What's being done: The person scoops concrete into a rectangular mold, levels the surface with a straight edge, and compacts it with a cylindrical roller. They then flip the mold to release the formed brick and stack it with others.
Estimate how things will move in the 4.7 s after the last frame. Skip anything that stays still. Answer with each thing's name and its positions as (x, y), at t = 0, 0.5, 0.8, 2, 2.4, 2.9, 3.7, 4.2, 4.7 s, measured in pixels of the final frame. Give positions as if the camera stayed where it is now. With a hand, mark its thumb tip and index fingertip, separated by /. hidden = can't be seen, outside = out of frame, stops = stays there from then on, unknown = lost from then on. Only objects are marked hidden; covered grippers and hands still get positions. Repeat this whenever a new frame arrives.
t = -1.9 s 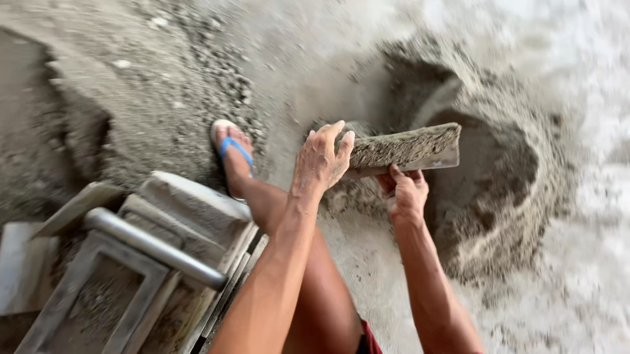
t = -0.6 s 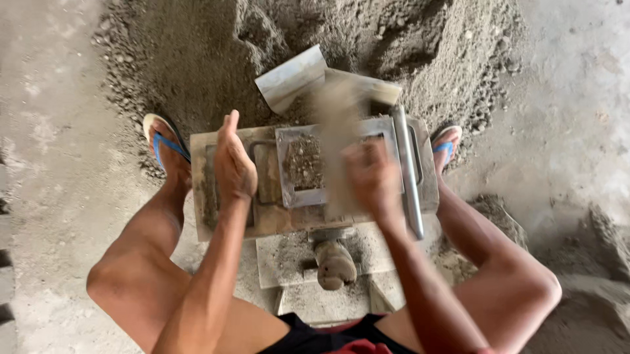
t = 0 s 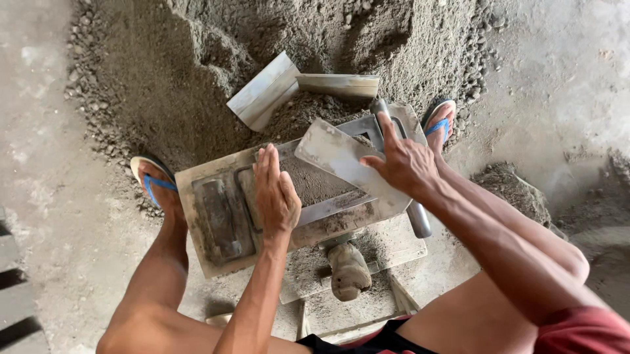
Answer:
flat rectangular scraper plate: (345, 162) (374, 113) (331, 126) (386, 162) (398, 135) (337, 164) (396, 163) (383, 150) outside
left hand: (284, 180)/(277, 155) (285, 174)/(277, 149) (277, 173)/(274, 147) (283, 181)/(277, 154) (287, 177)/(280, 150) (264, 190)/(260, 162) (284, 189)/(280, 162) (287, 186)/(283, 156) (568, 184)/(566, 175)
right hand: (367, 167)/(383, 125) (394, 135)/(402, 122) (353, 131)/(353, 120) (396, 177)/(417, 181) (413, 152)/(432, 150) (331, 184)/(352, 180) (401, 179)/(425, 183) (385, 173)/(409, 176) outside

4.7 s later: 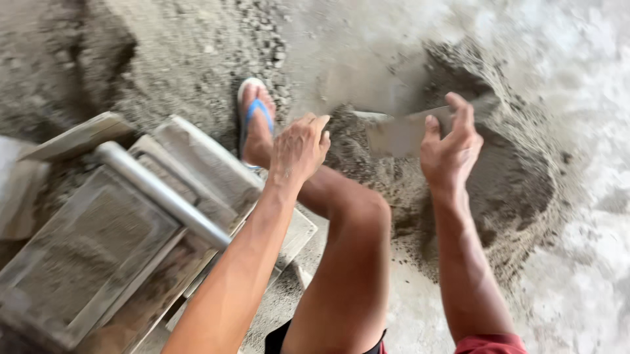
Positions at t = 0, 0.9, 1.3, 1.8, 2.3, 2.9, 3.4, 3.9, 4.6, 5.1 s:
flat rectangular scraper plate: (407, 135) (405, 161) stops
dark metal press lid: outside outside outside outside (113, 241) (127, 237) stops
cylindrical steel roller: (165, 195) (165, 195) (165, 195) (165, 195) (176, 198) (201, 220) (117, 286) (126, 267) (155, 260) (164, 255)
left hand: (328, 137)/(329, 126) outside (9, 353)/outside outside (104, 264)/(72, 244) (113, 259)/(72, 231) (100, 313)/(32, 279) (81, 325)/(7, 292) (81, 321)/(18, 289) (81, 324)/(13, 289)
right hand: (433, 127)/(449, 101) (10, 337)/(15, 289) outside/(41, 352) (167, 201)/(179, 192) (167, 204)/(190, 186) (174, 216)/(189, 196) outside/(45, 348) outside/(44, 320) (42, 304)/(89, 313) (41, 304)/(99, 309)

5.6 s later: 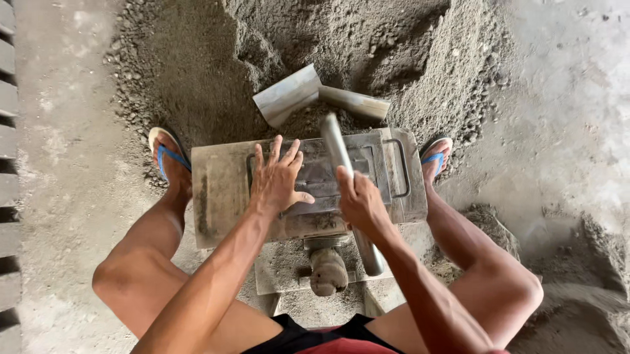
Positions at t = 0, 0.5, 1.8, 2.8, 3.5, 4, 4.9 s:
rectangular metal mold with handles: (323, 177) (323, 177) (335, 212) (344, 281) (329, 259) stops
dark metal press lid: (321, 172) (321, 172) (334, 216) (344, 293) (339, 296) (365, 293) (223, 180)
cylindrical steel roller: (352, 195) (351, 212) (408, 179) stops
left hand: (317, 208)/(302, 160) (318, 208)/(304, 158) (262, 189)/(265, 197) (268, 263)/(273, 271) (278, 272)/(275, 279) (373, 321)/(363, 286) (240, 192)/(216, 190)
right hand: (342, 175)/(342, 201) (337, 196)/(345, 219) (394, 171)/(392, 174) (427, 250)/(417, 260) (397, 261)/(393, 261) (405, 321)/(410, 288) (239, 178)/(227, 151)

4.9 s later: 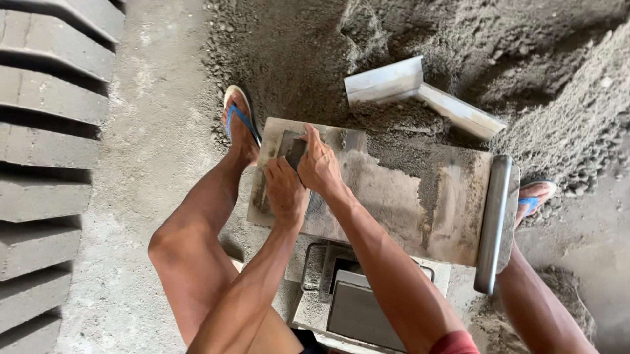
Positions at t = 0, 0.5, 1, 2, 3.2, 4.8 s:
dark metal press lid: (291, 157) (316, 166) stops
gray concrete brick: (369, 313) (369, 313) (389, 299) hidden hidden outside
left hand: (304, 174)/(282, 165) (320, 242)/(334, 254) (335, 251)/(348, 265) unknown
right hand: (310, 160)/(308, 128) (514, 296)/(481, 287) (453, 295)/(430, 292) unknown

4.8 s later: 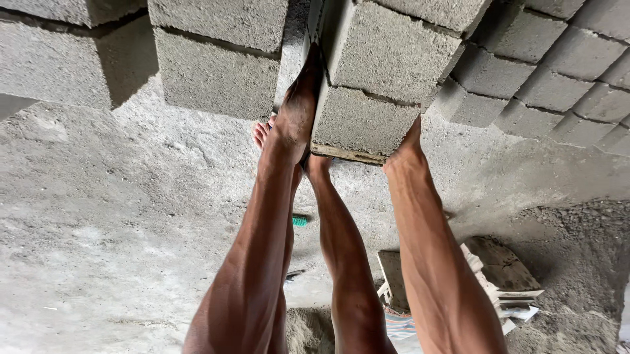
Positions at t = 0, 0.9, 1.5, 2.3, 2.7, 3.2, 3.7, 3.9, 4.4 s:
black rectangular base plate: (348, 154) outside outside outside outside outside (485, 333) (483, 335) (479, 332)
left hand: (312, 80)/(316, 66) outside outside outside outside outside (492, 350)/(509, 342) (493, 351)/(510, 343) (495, 352)/(501, 342)
right hand: (387, 153)/(395, 127) outside outside outside outside outside outside outside outside

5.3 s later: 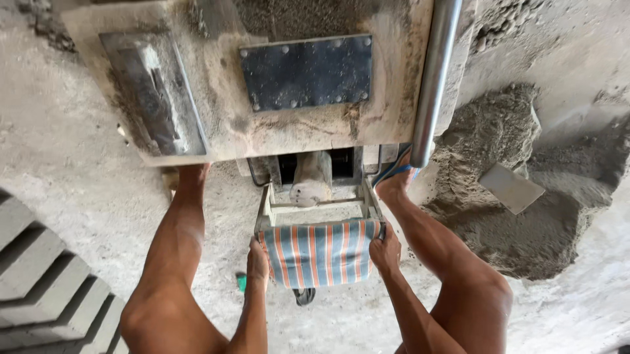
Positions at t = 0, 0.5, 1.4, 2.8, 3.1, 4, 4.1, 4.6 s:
rectangular metal mold with handles: (315, 169) (315, 169) (315, 169) (318, 76) (320, 79) hidden hidden hidden
folding stool with striped seat: (319, 253) (308, 236) (308, 236) hidden hidden hidden hidden hidden
left hand: (281, 233)/(293, 241) (307, 193)/(311, 193) (274, 207)/(280, 190) (175, 59)/(198, 71) (157, 34)/(164, 32) unknown
right hand: (380, 240)/(385, 222) (353, 157)/(341, 155) (343, 204)/(347, 201) (453, 40)/(435, 35) (464, 33)/(462, 24) unknown

